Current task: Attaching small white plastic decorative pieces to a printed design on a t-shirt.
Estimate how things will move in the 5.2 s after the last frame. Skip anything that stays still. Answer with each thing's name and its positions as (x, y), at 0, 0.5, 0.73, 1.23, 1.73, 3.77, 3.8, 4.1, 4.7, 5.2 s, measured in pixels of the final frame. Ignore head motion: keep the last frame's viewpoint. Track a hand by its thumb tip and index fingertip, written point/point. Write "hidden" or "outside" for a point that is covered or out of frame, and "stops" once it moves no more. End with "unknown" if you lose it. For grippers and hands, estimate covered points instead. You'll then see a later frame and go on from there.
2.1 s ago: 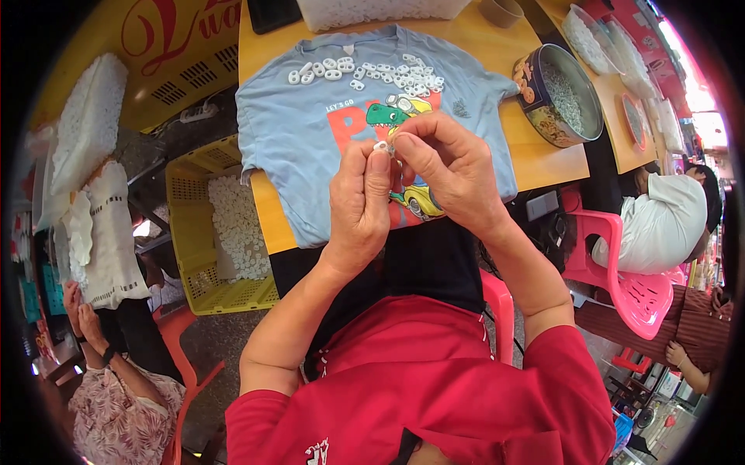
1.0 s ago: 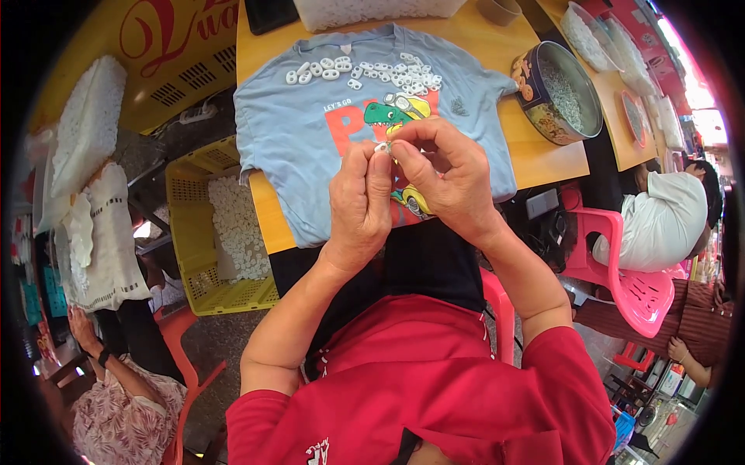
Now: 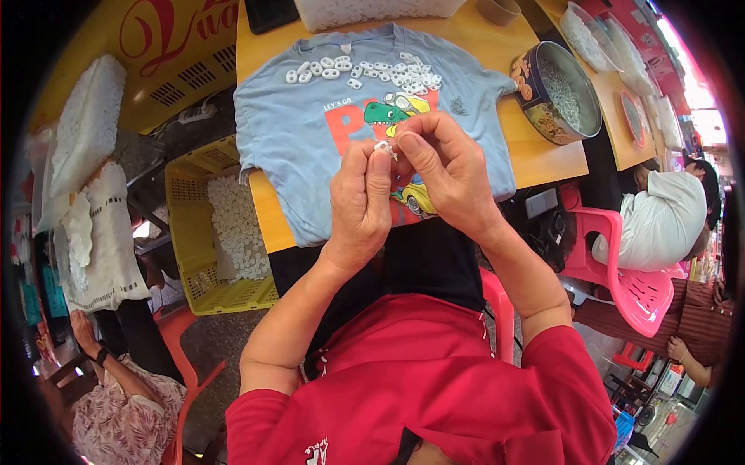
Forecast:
small white plastic piece with wire: (382, 146) (382, 147) (383, 146) (380, 141) (385, 143) (398, 143) (399, 143) (406, 147) (387, 133) (405, 144)
left hand: (383, 153)/(392, 161) (385, 154)/(391, 161) (384, 155)/(387, 162) (382, 147)/(390, 159) (381, 148)/(394, 165) (395, 146)/(404, 164) (396, 147)/(406, 164) (403, 154)/(415, 167) (383, 136)/(396, 157) (401, 147)/(413, 165)
right hand: (404, 141)/(401, 139) (399, 145)/(399, 143) (399, 144)/(401, 141) (394, 138)/(396, 138) (410, 145)/(412, 135) (417, 150)/(424, 139) (417, 150)/(425, 139) (419, 152)/(433, 147) (418, 131)/(425, 127) (420, 152)/(429, 145)

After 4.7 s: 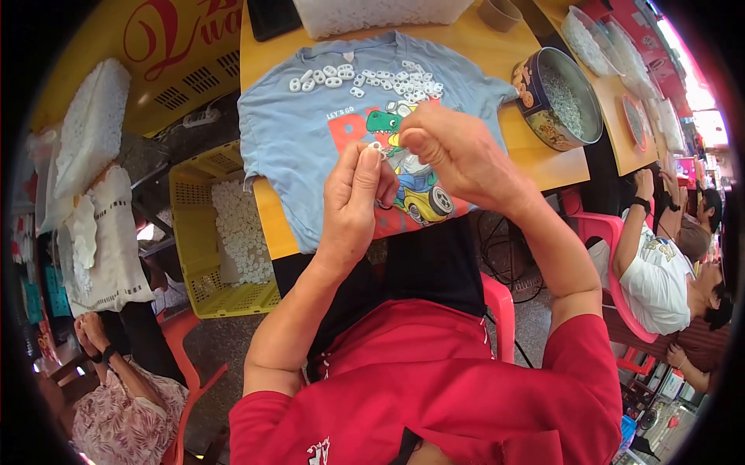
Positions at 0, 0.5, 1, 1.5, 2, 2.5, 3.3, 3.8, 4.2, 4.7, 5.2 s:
small white plastic piece with wire: (375, 146) (392, 158) (386, 146) (390, 154) (408, 165) (392, 156) (340, 131) (345, 133) (346, 136) (346, 142) (354, 147)
white oval plastic cap: (334, 81) (334, 81) (334, 81) (334, 81) (334, 81) (334, 81) (334, 80) (335, 80) (372, 108) (391, 120) (389, 129)
left hand: (370, 151)/(384, 170) (387, 162)/(400, 179) (384, 151)/(394, 172) (386, 159)/(394, 177) (404, 171)/(413, 185) (392, 163)/(401, 177) (337, 135)/(356, 150) (345, 136)/(360, 155) (345, 142)/(360, 152) (345, 147)/(370, 138) (356, 152)/(372, 137)
right hand: (404, 146)/(412, 141) (405, 166)/(415, 159) (402, 140)/(413, 155) (417, 155)/(418, 142) (423, 168)/(428, 160) (404, 159)/(407, 154) (346, 81)/(346, 73) (344, 81)/(342, 69) (386, 102)/(376, 98) (407, 120)/(392, 113) (401, 128)/(386, 121)

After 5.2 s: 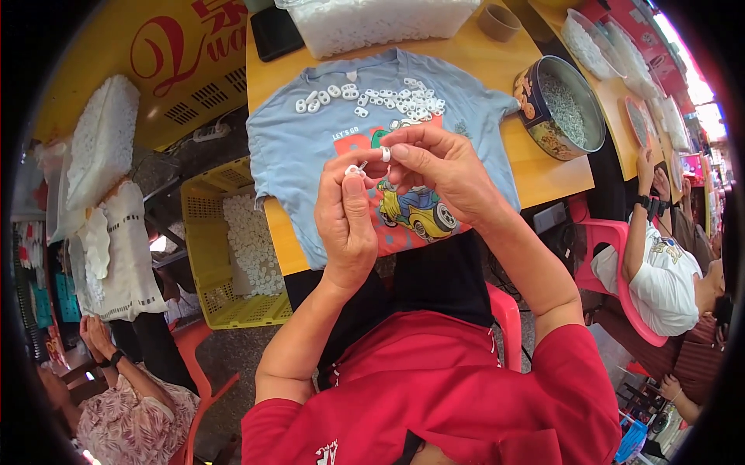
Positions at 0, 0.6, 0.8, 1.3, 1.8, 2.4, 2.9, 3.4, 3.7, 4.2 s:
small white plastic piece with wire: (353, 171) (347, 170) (350, 170) (355, 168) (367, 170) (377, 173) (376, 172) (374, 175) (377, 175) (386, 200)
white oval plastic cap: (385, 153) (391, 156) (393, 157) (397, 159) (404, 158) (392, 163) (383, 168) (377, 173) (379, 174) (382, 200)
left hand: (354, 176)/(370, 161) (344, 176)/(363, 161) (348, 177)/(368, 160) (357, 175)/(376, 159) (370, 176)/(385, 170) (377, 178)/(393, 177) (377, 179)/(392, 178) (374, 184)/(389, 185) (377, 185)/(388, 190) (394, 213)/(403, 140)
right hand: (398, 150)/(384, 143) (412, 149)/(394, 141) (410, 151)/(393, 142) (415, 151)/(402, 144) (416, 153)/(402, 137) (404, 168)/(386, 144) (398, 174)/(387, 152) (390, 180)/(380, 162) (394, 178)/(381, 160) (402, 195)/(385, 183)

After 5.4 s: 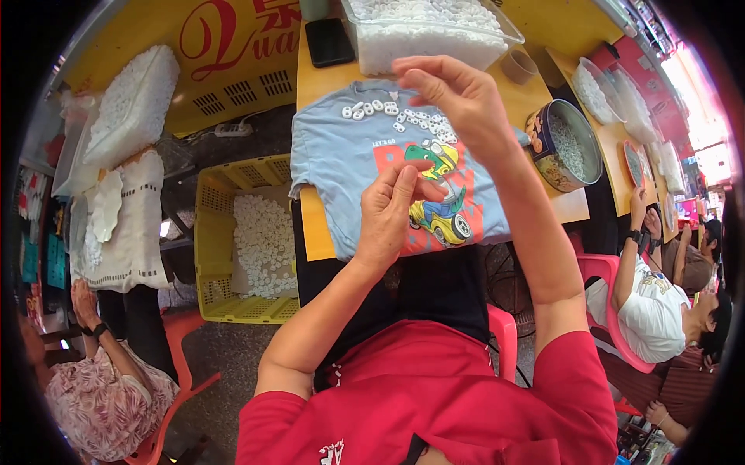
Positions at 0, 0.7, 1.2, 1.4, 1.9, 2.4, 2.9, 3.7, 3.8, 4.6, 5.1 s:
small white two-hole plastic piece: (399, 127) (399, 125) (398, 121) (404, 123) (427, 162) (441, 174) (439, 177) (443, 180) stops
left hand: (408, 167)/(427, 163) (422, 174)/(429, 201) (422, 175)/(429, 200) (418, 173)/(427, 194) (419, 174)/(416, 162) (428, 184)/(430, 178) (419, 182)/(422, 178) (426, 187)/(426, 184) (425, 188)/(426, 184) (428, 189)/(429, 185) (433, 188)/(433, 184)
right hand: (410, 80)/(399, 71) (402, 126)/(409, 123) (402, 126)/(401, 121) (411, 132)/(408, 126) (433, 163)/(425, 159) (439, 175)/(435, 172) (436, 183)/(433, 179) (496, 159)/(498, 152) (500, 159)/(503, 153) (498, 168)/(500, 163) (497, 171)/(498, 165)

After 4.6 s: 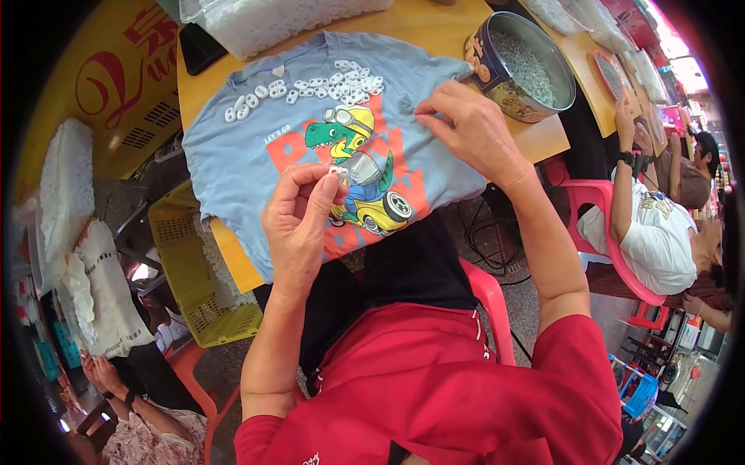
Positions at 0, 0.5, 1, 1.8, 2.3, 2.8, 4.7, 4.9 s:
small white two-hole plastic piece: (338, 171) (342, 168) (350, 166) (354, 165) (352, 166) (347, 165) (367, 166) (368, 162)
small metal wire spring: hidden (418, 115) (364, 159) (356, 164) (353, 164) (348, 163) (372, 164) (373, 160)
left hand: (331, 181)/(333, 173) (335, 177)/(338, 170) (347, 175)/(346, 170) (353, 174)/(349, 171) (352, 174)/(348, 170) (349, 171)/(346, 169) (363, 172)/(368, 162) (358, 170)/(363, 160)
right hand: (428, 118)/(431, 109) (427, 121)/(428, 113) (382, 162)/(371, 150) (367, 166)/(360, 154) (364, 164)/(358, 153) (356, 165)/(346, 148) (377, 161)/(368, 157) (383, 153)/(375, 151)

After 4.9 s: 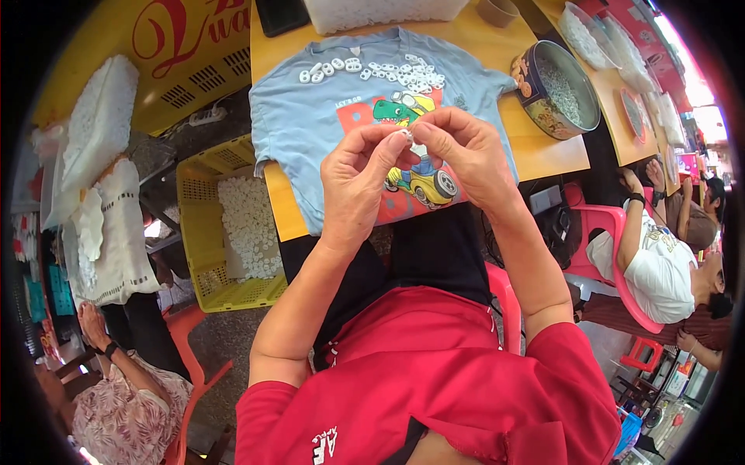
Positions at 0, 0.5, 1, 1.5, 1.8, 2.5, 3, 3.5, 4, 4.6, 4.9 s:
small white two-hole plastic piece: (407, 135) (403, 132) (399, 129) (397, 128) (395, 129) (391, 127) (392, 129) (387, 130) (380, 125) (387, 135) (397, 144)
small metal wire spring: (412, 134) (408, 131) (404, 129) (401, 128) (400, 129) (396, 128) (396, 129) (391, 129) (385, 125) (395, 137) (403, 145)
left hand: (399, 138)/(403, 133) (396, 136)/(396, 135) (397, 136)/(396, 134) (391, 135)/(391, 134) (390, 136)/(389, 133) (387, 136)/(386, 133) (385, 135)/(385, 132) (383, 136)/(381, 134) (375, 128)/(375, 131) (383, 142)/(392, 150) (393, 150)/(399, 157)
right hand: (422, 129)/(414, 128) (420, 127)/(414, 127) (414, 128)/(408, 129) (411, 128)/(406, 127) (410, 127)/(405, 127) (408, 126)/(401, 127) (407, 125)/(401, 126) (400, 128)/(395, 129) (394, 126)/(388, 126) (407, 137)/(403, 128) (411, 145)/(415, 138)

